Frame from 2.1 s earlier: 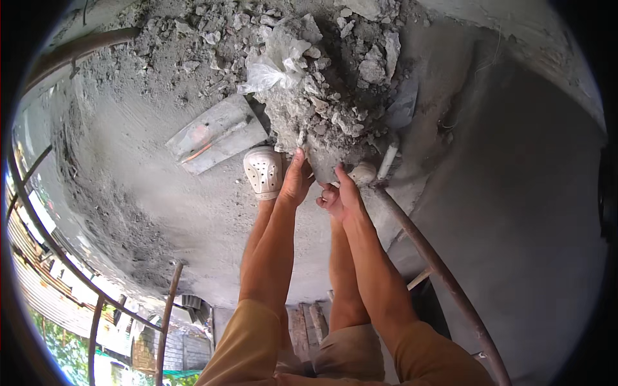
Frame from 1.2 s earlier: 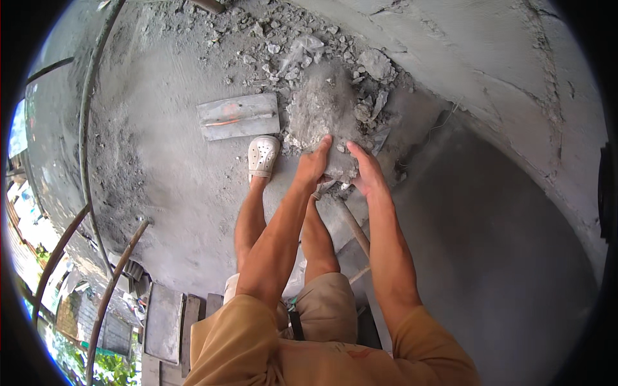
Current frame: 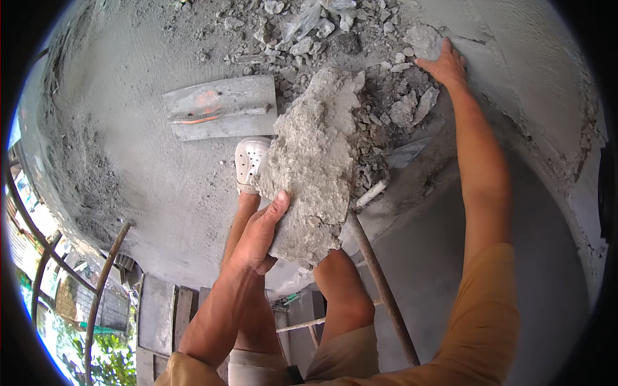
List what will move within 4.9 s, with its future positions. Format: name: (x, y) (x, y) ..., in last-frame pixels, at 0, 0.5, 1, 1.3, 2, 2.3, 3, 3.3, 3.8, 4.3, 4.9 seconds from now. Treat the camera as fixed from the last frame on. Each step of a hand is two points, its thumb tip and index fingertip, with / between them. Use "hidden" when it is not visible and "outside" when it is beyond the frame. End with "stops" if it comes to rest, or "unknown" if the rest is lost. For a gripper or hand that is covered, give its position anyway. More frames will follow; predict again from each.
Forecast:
large flat concrete slab: (311, 164) (324, 157) (333, 142) (312, 150) (208, 217) (215, 262) (254, 322) (230, 333) (203, 306) (162, 294) (117, 265)
small concrete chunk: (424, 41) (424, 57) (428, 237) (431, 313) (460, 353) outside (108, 329) (93, 311) (94, 322) hidden hidden
left hand: (286, 192)/(291, 187) (321, 208)/(322, 198) (339, 201)/(326, 212) (294, 267)/(286, 253) (167, 330)/(179, 315) (186, 338)/(190, 329) (220, 362)/(223, 356) (203, 371)/(205, 364) (178, 341)/(181, 336) (139, 329)/(142, 324) (103, 304)/(105, 300)
right hand: (420, 62)/(447, 38) (424, 77)/(452, 57) (418, 249)/(459, 211) (419, 316)/(461, 282) (458, 354)/(508, 323) outside (113, 334)/(96, 317) (97, 318)/(83, 303) (96, 324)/(95, 319) (108, 329)/(103, 323) (91, 309)/(89, 303)

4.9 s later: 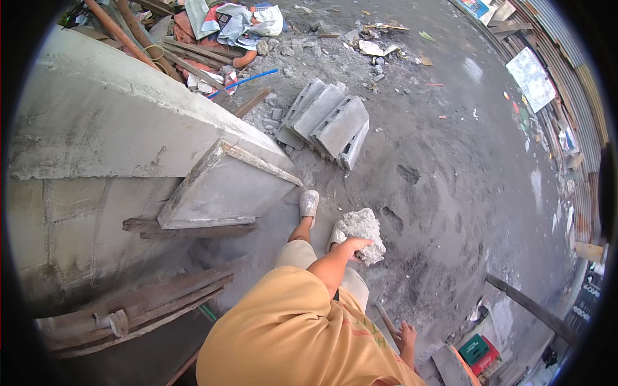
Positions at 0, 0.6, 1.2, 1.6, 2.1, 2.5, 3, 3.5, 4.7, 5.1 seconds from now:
large flat concrete slab: (362, 234) (326, 145) (264, 60) (264, 60) (264, 60) (264, 60) hidden hidden hidden hidden
left hand: (375, 241)/(372, 244) (329, 137)/(327, 143) (358, 139)/(344, 133) (358, 174)/(352, 178) (501, 246)/(484, 235) (362, 203)/(359, 189) (331, 214)/(327, 209) (362, 303)/(362, 289) outside outside
right hand: (402, 323)/(403, 325) (361, 305)/(362, 307) (373, 275)/(376, 275) (431, 255)/(434, 250) (457, 261)/(461, 252) (302, 336)/(298, 339) (269, 324)/(266, 321) (281, 361)/(277, 357) outside outside

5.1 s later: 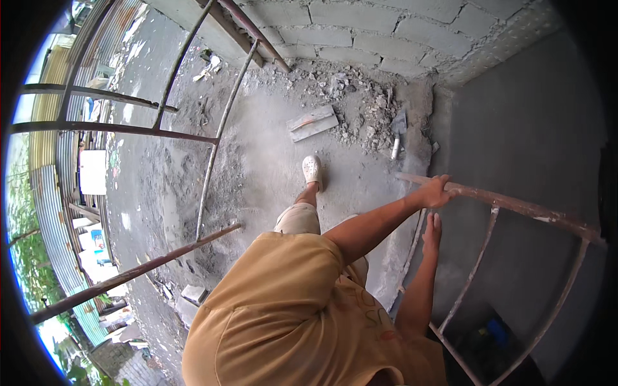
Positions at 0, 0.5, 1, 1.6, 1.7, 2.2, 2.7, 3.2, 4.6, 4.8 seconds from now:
pointed trowel with white handle: (398, 133) (398, 133) (398, 133) (409, 137) (407, 137) (397, 124) (287, 108) (246, 90) (271, 83) (273, 86)
left hand: (457, 192)/(447, 179) (295, 145)/(284, 149) (339, 147)/(336, 151) (378, 174)/(374, 174) (379, 175)/(375, 175) (282, 104)/(272, 101) (261, 63)/(254, 57) stops
right hand: (433, 213)/(436, 213) (422, 203)/(433, 206) (406, 155)/(417, 154) (405, 150)/(411, 151) (404, 148)/(410, 150) (405, 143)/(410, 139) (293, 117)/(299, 118) (248, 98)/(250, 96) (271, 86)/(272, 91) (271, 90)/(272, 95)

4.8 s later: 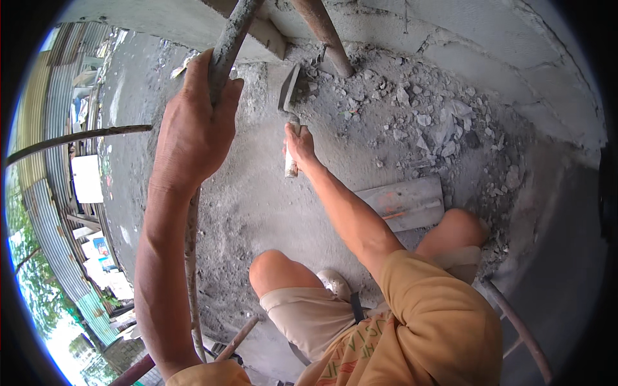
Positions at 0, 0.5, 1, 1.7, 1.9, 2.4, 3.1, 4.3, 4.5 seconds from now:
pointed trowel with white handle: (289, 109) (275, 122) (290, 144) (279, 120) (282, 129) (316, 105) (283, 80) (257, 151) (248, 139)
right hand: (286, 122)/(288, 131) (277, 137)/(285, 142) (290, 163)/(297, 169) (281, 137)/(289, 139) (281, 149)/(283, 139) (331, 117)/(329, 108) (292, 102)/(288, 94) (274, 161)/(283, 156) (264, 141)/(274, 134)

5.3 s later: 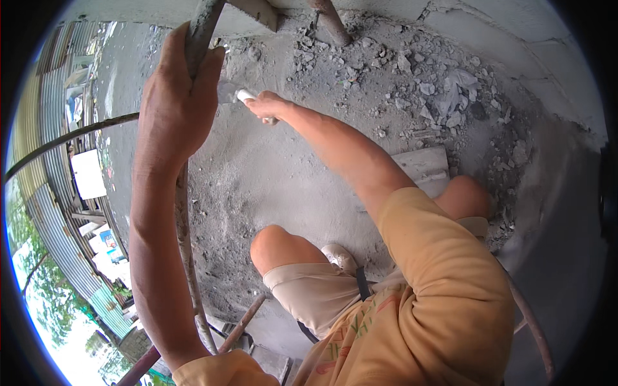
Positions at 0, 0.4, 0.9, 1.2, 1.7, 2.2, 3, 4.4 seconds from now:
pointed trowel with white handle: (235, 94) (265, 80) (268, 72) (283, 86) (300, 73) (300, 74) (355, 117) (388, 127)
right hand: (243, 106)/(254, 110) (272, 100)/(270, 115) (279, 91)/(276, 105) (289, 109)/(284, 122) (296, 99)/(288, 112) (300, 96)/(294, 110) (343, 148)/(338, 157) (402, 153)/(403, 162)

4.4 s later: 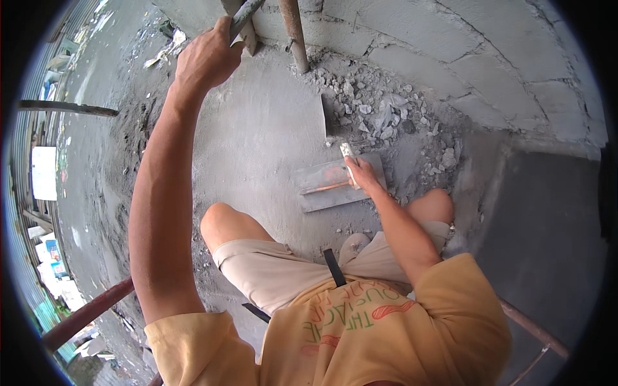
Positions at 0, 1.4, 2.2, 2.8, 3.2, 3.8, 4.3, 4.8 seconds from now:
pointed trowel with white handle: (333, 137) (290, 109) (260, 60) (179, 42) (145, 43) (116, 83) (139, 90) (138, 94)
right hand: (344, 157)/(345, 167) (293, 128)/(294, 139) (229, 128)/(229, 123) (180, 110)/(183, 100) (154, 110)/(161, 106) (136, 134)/(142, 128) (152, 137)/(156, 133) (151, 133)/(155, 130)

